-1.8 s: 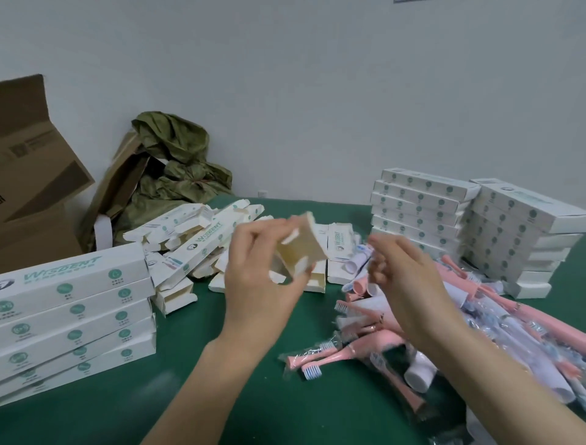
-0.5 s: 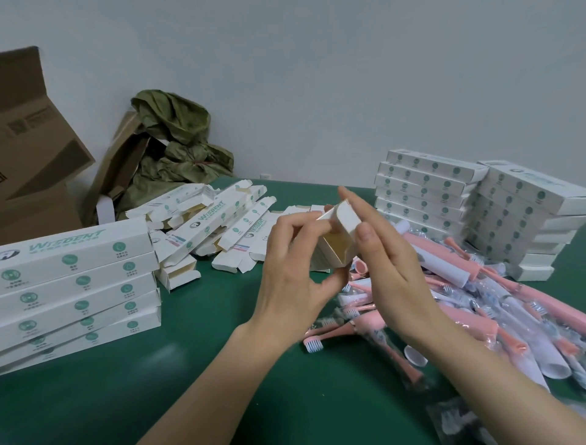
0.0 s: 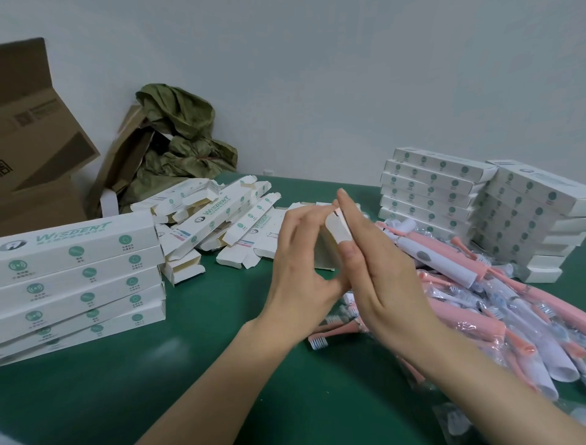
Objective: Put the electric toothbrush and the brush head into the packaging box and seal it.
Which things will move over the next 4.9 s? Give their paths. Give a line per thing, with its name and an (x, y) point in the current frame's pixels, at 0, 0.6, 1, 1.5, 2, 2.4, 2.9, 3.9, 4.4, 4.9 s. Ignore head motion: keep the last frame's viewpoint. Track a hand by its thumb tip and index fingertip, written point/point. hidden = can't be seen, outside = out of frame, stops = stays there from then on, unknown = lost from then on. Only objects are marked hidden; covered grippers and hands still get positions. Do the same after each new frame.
white toothbrush box: (331, 240) (330, 242) (323, 236) (303, 205) (352, 223) (301, 255) (312, 252) (253, 269) (261, 276) (265, 273)
pink electric toothbrush: (460, 319) (460, 319) (460, 319) (460, 319) (460, 319) (460, 319) (460, 319) (463, 180) (391, 229) (329, 251)
left hand: (356, 249)/(343, 205) (347, 256)/(334, 215) (350, 254)/(331, 205) (293, 196)/(254, 175) (309, 220)/(264, 162) (346, 235)/(347, 248) (370, 265)/(358, 226) (317, 264)/(314, 228) (339, 259)/(326, 220) (333, 251)/(318, 223)
right hand: (341, 237)/(338, 188) (336, 246)/(348, 193) (343, 226)/(333, 184) (364, 227)/(364, 234) (404, 205)/(404, 207) (355, 232)/(346, 230) (369, 216)/(361, 231) (489, 159)/(501, 148) (376, 207)/(410, 194) (336, 282)/(334, 279)

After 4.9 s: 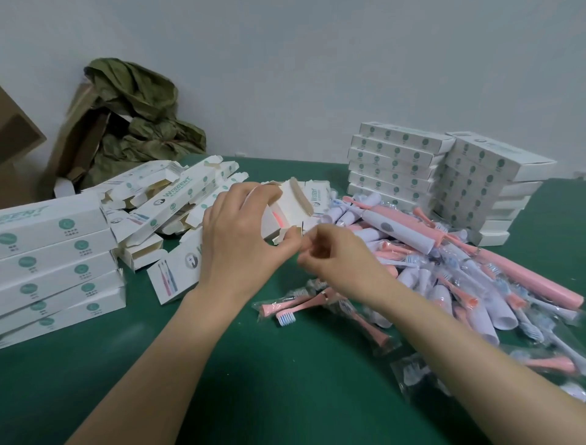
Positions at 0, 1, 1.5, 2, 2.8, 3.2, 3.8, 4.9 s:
white toothbrush box: (224, 250) (243, 246) (238, 242) (243, 243) (238, 245) (253, 242) (250, 236) (255, 236)
wrapped pink brush head: (284, 304) (320, 217) (300, 213) hidden hidden hidden hidden hidden
wrapped pink brush head: (366, 326) (366, 326) (366, 326) (366, 326) (323, 251) (326, 197) (295, 207) hidden
left hand: (292, 223)/(277, 196) (311, 249)/(302, 196) (308, 240)/(292, 192) (311, 242)/(296, 187) (302, 251)/(290, 200) (321, 248)/(300, 192) (316, 237)/(292, 184) (324, 237)/(281, 171)
right hand: (300, 255)/(297, 252) (329, 213)/(324, 216) (304, 217)/(299, 189) (301, 217)/(292, 213) (315, 210)/(324, 229) (333, 188)/(341, 194) (316, 208)/(310, 205) (306, 207)/(296, 171)

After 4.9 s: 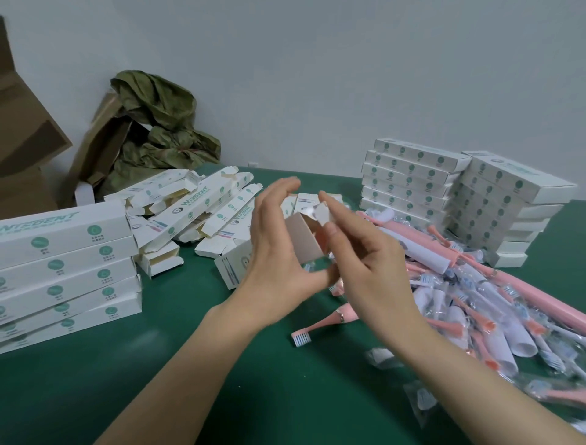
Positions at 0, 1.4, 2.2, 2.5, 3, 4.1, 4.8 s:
white toothbrush box: (273, 250) outside outside outside (5, 177) (65, 160) (65, 160)
white toothbrush box: (302, 213) (302, 213) (302, 213) (302, 213) (302, 213) (297, 217) (294, 189)
stack of white boxes: (66, 273) (66, 273) (52, 290) (45, 271) (50, 247) (80, 219) (80, 219)
left hand: (341, 253)/(301, 187) (97, 219)/(93, 194) (87, 266)/(103, 177) (83, 253)/(112, 173) (93, 234)/(122, 167) (318, 238)/(286, 213) (310, 191)/(316, 166)
right hand: (324, 223)/(316, 188) (295, 287)/(285, 265) (98, 322)/(122, 269) (92, 305)/(123, 263) (97, 282)/(127, 249) (347, 236)/(343, 228) (293, 220)/(293, 181)

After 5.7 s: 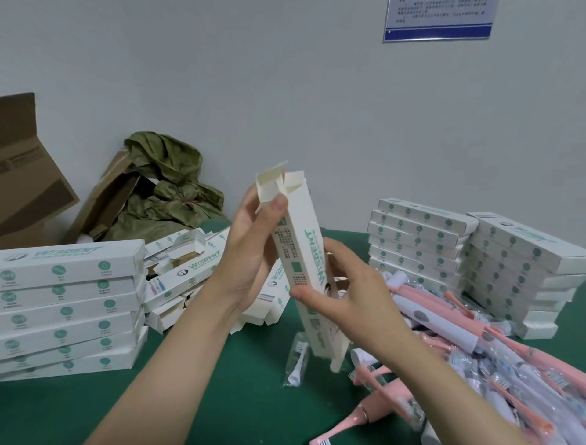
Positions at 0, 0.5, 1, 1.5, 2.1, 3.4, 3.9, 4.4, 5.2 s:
white toothbrush box: (304, 261) (355, 260) (345, 255) (336, 241) (302, 267) (311, 278) (317, 265) (295, 300) (240, 335)
left hand: (293, 195)/(292, 177) (331, 243)/(315, 215) (353, 307)/(348, 218) (350, 260)/(343, 204) (372, 268)/(344, 230) (295, 272)/(282, 241) (379, 242)/(368, 231) (347, 299)/(333, 261) (301, 325)/(298, 287)
right hand: (290, 287)/(300, 241) (344, 241)/(344, 245) (364, 242)/(341, 255) (381, 203)/(340, 192) (360, 232)/(334, 223) (379, 251)/(376, 255) (368, 238)/(375, 246) (346, 271)/(349, 281) (364, 342)/(348, 340)

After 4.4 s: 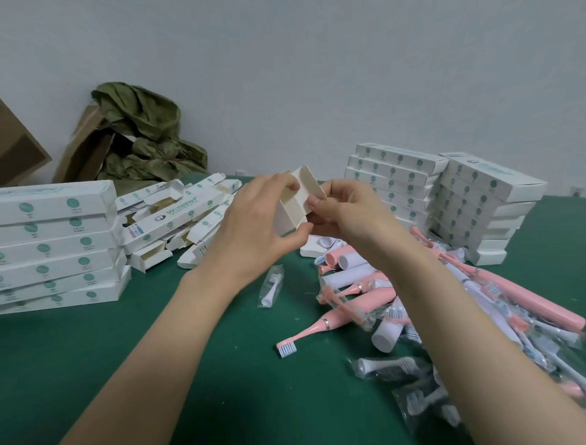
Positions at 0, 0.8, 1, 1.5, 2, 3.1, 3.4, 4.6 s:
white toothbrush box: (256, 225) (210, 260) (210, 263) (212, 265) (212, 260) (218, 269) (230, 275) (229, 271)
white electric toothbrush: (352, 275) (329, 273) (339, 220) (350, 173) hidden hidden hidden hidden
wrapped white brush head: (271, 287) (271, 287) (271, 287) (271, 287) (271, 287) (299, 219) (308, 224) hidden
left hand: (307, 224)/(294, 190) (269, 253)/(266, 219) (270, 256)/(269, 223) (273, 247)/(267, 208) (270, 237)/(259, 200) (282, 255)/(274, 214) (295, 267)/(286, 218) (294, 260)/(282, 208)
right hand: (307, 200)/(308, 207) (330, 269)/(316, 269) (330, 199)/(328, 186) (390, 146)/(410, 139) (300, 219)/(287, 224) (312, 209)/(313, 202) (315, 214)/(322, 211) (411, 286)/(398, 274)

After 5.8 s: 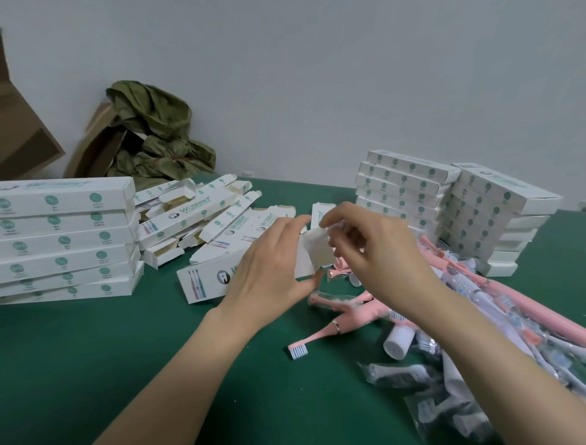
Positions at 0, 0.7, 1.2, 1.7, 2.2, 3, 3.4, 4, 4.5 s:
white toothbrush box: (252, 266) (248, 258) (259, 252) (260, 244) (282, 238) (274, 238) (162, 301) (74, 321) (69, 317)
wrapped white brush head: (331, 229) (304, 214) hidden hidden hidden hidden hidden hidden hidden
left hand: (318, 269)/(306, 217) (314, 252)/(293, 199) (320, 245)/(294, 186) (313, 230)/(303, 209) (299, 257)/(282, 219) (291, 255)/(280, 209) (183, 322)/(202, 267) (154, 332)/(177, 284) (273, 246)/(257, 231)
right hand: (336, 230)/(321, 228) (324, 218)/(317, 222) (318, 209)/(323, 202) (316, 193)/(294, 218) (328, 205)/(306, 193) (315, 222)/(318, 189) (318, 260)/(318, 265) (316, 283)/(326, 288) (317, 278)/(328, 284)

